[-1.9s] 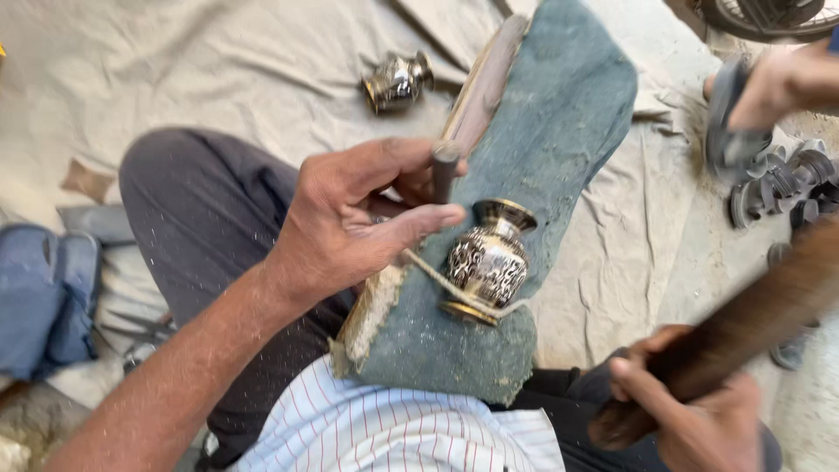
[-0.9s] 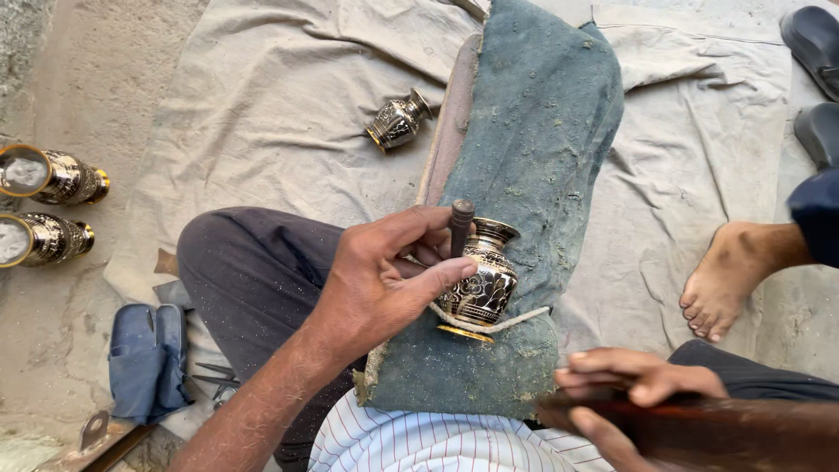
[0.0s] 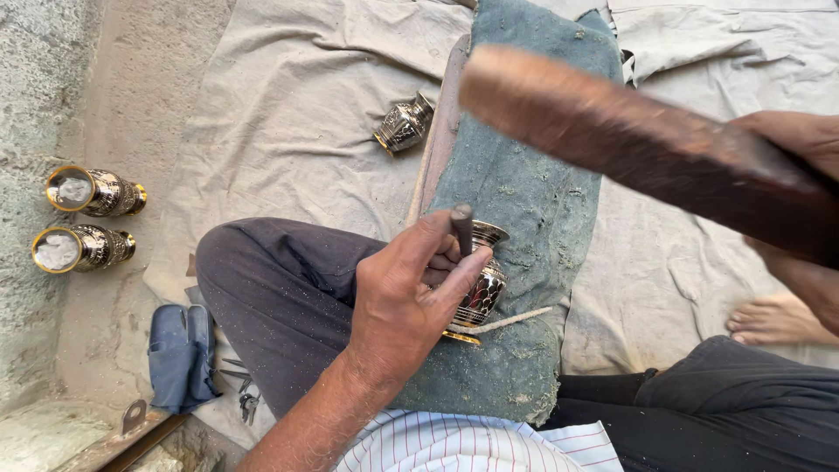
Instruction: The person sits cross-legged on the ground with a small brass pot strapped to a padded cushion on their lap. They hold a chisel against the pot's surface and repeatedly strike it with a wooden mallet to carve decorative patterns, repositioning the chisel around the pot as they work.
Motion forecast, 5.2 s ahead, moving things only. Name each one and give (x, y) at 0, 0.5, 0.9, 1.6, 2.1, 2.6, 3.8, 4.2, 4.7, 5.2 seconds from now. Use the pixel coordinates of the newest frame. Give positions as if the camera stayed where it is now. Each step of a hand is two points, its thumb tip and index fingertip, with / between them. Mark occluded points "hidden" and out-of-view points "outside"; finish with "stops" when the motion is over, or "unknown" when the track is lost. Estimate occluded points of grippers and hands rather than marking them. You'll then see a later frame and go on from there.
dark metal chisel: (463, 233) (463, 225) (465, 225) (469, 228) (471, 229) (481, 230) (516, 228) (507, 224) (523, 228) (526, 230)
wooden mallet stick: (662, 151) (666, 104) (617, 136) (634, 142) (628, 204) (653, 156) (768, 334) (725, 210) (772, 166) (692, 260)
left hand: (485, 258)/(460, 218) (487, 257)/(468, 209) (481, 259)/(467, 206) (482, 260)/(470, 207) (483, 260)/(468, 214) (490, 265)/(474, 220) (509, 270)/(515, 215) (508, 271)/(488, 237) (515, 270)/(523, 217) (513, 268)/(529, 214)
right hand: (717, 238)/(711, 199) (722, 214)/(684, 174) (680, 221)/(672, 177) (696, 241)/(677, 200) (707, 251)/(691, 208) (722, 252)/(714, 214) (722, 293)/(749, 265) (701, 321)/(718, 270) (727, 323)/(726, 277) (716, 322)/(729, 293)

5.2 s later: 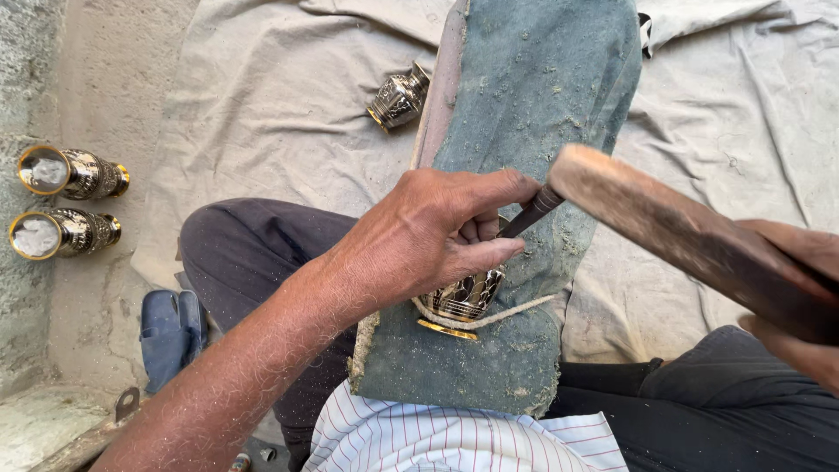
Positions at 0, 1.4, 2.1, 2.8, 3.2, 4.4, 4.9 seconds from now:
dark metal chisel: (528, 215) (524, 213) (532, 218) (516, 234) (547, 260) (574, 257) (569, 253)
wooden mallet stick: (701, 243) (791, 171) (811, 239) outside outside outside outside
left hand: (514, 255)/(532, 197) (513, 260)/(528, 198) (518, 258)/(517, 221) (507, 280)/(522, 218) (529, 298)/(570, 240) (548, 291)/(586, 241) (547, 288)/(586, 236)
right hand: (724, 307)/(739, 277) (731, 318)/(754, 317) (748, 298)/(778, 254) outside/(810, 283) outside outside outside

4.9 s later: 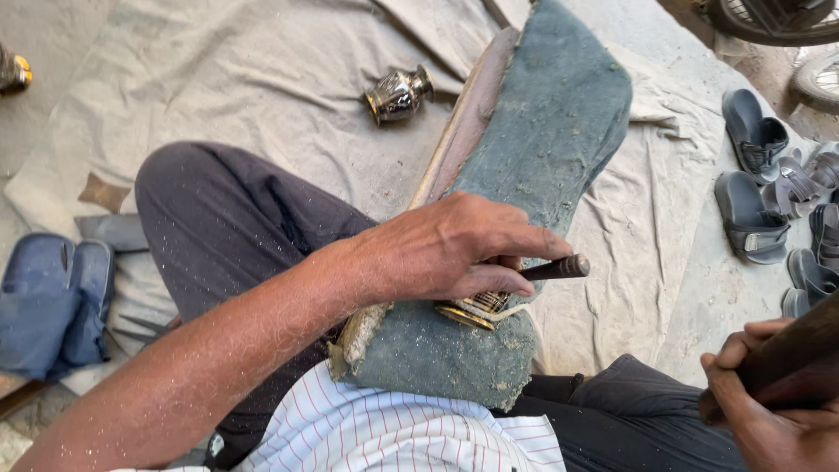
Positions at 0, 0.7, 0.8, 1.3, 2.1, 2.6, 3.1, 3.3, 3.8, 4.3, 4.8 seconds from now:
dark metal chisel: (552, 270) (550, 265) (546, 269) (546, 269) (535, 268) (535, 252) (541, 256) (540, 263) (540, 254) (523, 252) (521, 249)
wooden mallet stick: (780, 364) (778, 362) (688, 314) (689, 313) (687, 305) (731, 309) (738, 249) (691, 254) (698, 243) (805, 232) (623, 213)
left hand: (526, 298)/(569, 258) (525, 296)/(567, 252) (524, 296)/(565, 256) (526, 296)/(560, 254) (522, 295)/(560, 250) (523, 292)/(541, 239) (520, 289)/(550, 239) (515, 293)/(546, 246) (520, 288)/(547, 241) (506, 284)/(530, 236) (505, 282)/(530, 232)
right hand: (725, 362)/(755, 335) (729, 344)/(760, 314) (717, 367)/(718, 324) (730, 366)/(736, 334) (736, 363)/(746, 331) (630, 351)/(650, 335) (663, 323)/(683, 291) (651, 323)/(672, 297) (650, 328)/(666, 303) (644, 303)/(676, 270) (628, 293)/(647, 250)

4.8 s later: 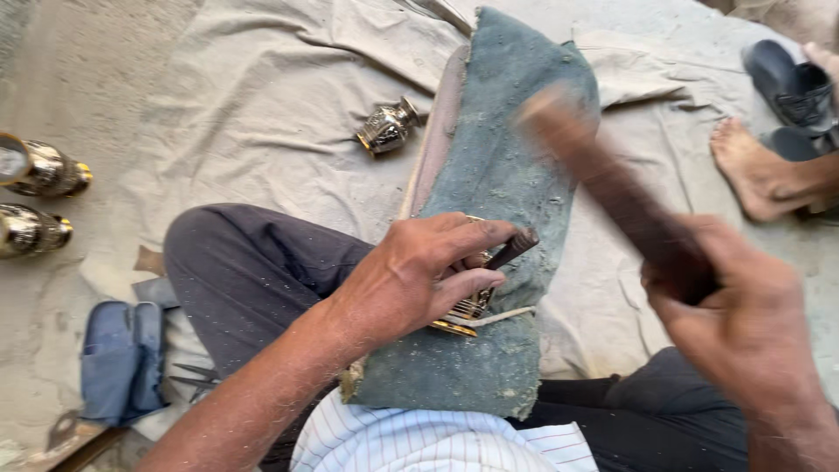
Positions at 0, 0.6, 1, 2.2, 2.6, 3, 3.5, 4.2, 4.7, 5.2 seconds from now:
dark metal chisel: (510, 250) (496, 252) (490, 252) (482, 256) (486, 257) (457, 240) (454, 233) (459, 235) stops
wooden mallet stick: (623, 197) (678, 199) (738, 291) (658, 251) (740, 229) (741, 219) (624, 202) (624, 187) (590, 232) (599, 184)
left hand: (500, 286)/(515, 233) (486, 289)/(501, 237) (479, 288)/(494, 231) (471, 288)/(486, 231) (474, 291)/(488, 235) (469, 273)/(460, 224) (469, 268)/(455, 215) (467, 267)/(462, 214) (467, 266)/(464, 218) (466, 268)/(466, 220)
right hand: (645, 279)/(656, 231) (667, 297)/(671, 256) (676, 299)/(695, 261) (694, 314)/(685, 284) (706, 320)/(693, 293) (677, 318)/(674, 314) (698, 256)/(697, 221) (670, 248)/(660, 216) (657, 263)/(644, 236) (666, 265)/(653, 244)

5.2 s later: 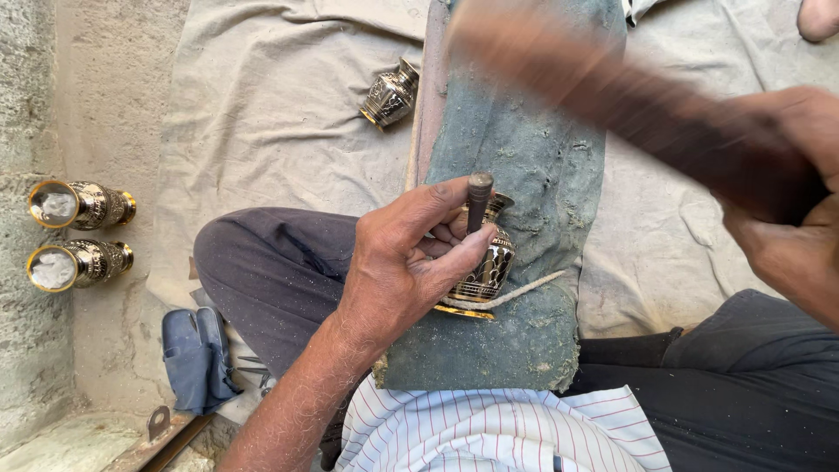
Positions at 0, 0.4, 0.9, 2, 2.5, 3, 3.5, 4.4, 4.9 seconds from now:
dark metal chisel: (477, 206) (477, 205) (479, 207) (489, 212) (500, 216) (507, 223) (541, 235) (441, 228) (548, 244)
wooden mallet stick: (642, 111) (648, 133) (756, 94) (757, 95) (672, 186) (777, 164) outside (584, 253) (796, 304)
left hand: (487, 238)/(480, 186) (491, 239)/(485, 183) (487, 240)/(482, 184) (499, 251)/(490, 191) (505, 251)/(505, 192) (504, 266)/(512, 201) (527, 270)/(547, 214) (448, 259)/(441, 210) (536, 280)/(554, 222)
right hand: (738, 196)/(719, 172) (736, 173)/(726, 149) (757, 176)/(745, 154) (749, 204)/(758, 201) (763, 228)/(753, 203) (744, 287)/(767, 296) (735, 322)/(768, 315) (541, 329)/(547, 273) (688, 367)/(743, 291)

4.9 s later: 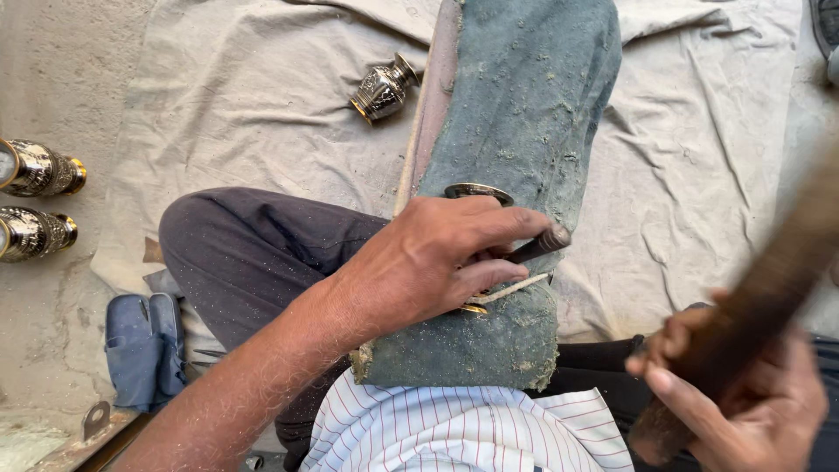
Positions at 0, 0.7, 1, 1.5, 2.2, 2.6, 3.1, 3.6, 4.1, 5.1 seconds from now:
dark metal chisel: (537, 246) (538, 249) (542, 258) (541, 254) (549, 262) (551, 263) (560, 272) (561, 285) (563, 292) (554, 299)
wooden mallet stick: (747, 315) (747, 337) (649, 314) (651, 310) (719, 366) (712, 332) (644, 354) (695, 383) (734, 416) (689, 410)
left hand: (524, 281)/(545, 225) (516, 285)/(551, 234) (515, 287)/(555, 234) (510, 278)/(550, 233) (511, 290)/(567, 242) (520, 294)/(570, 246) (527, 302)/(582, 258) (519, 310)/(586, 269) (518, 316)/(586, 282) (510, 319)/(579, 286)
right hand: (651, 371)/(702, 302) (654, 368)/(674, 348) (644, 372)/(674, 353) (641, 387)/(657, 364) (619, 404)/(648, 362) (613, 411)/(641, 378) (619, 418)/(650, 400) (630, 417)/(665, 403) (625, 428)/(655, 419) (607, 451)/(635, 449)

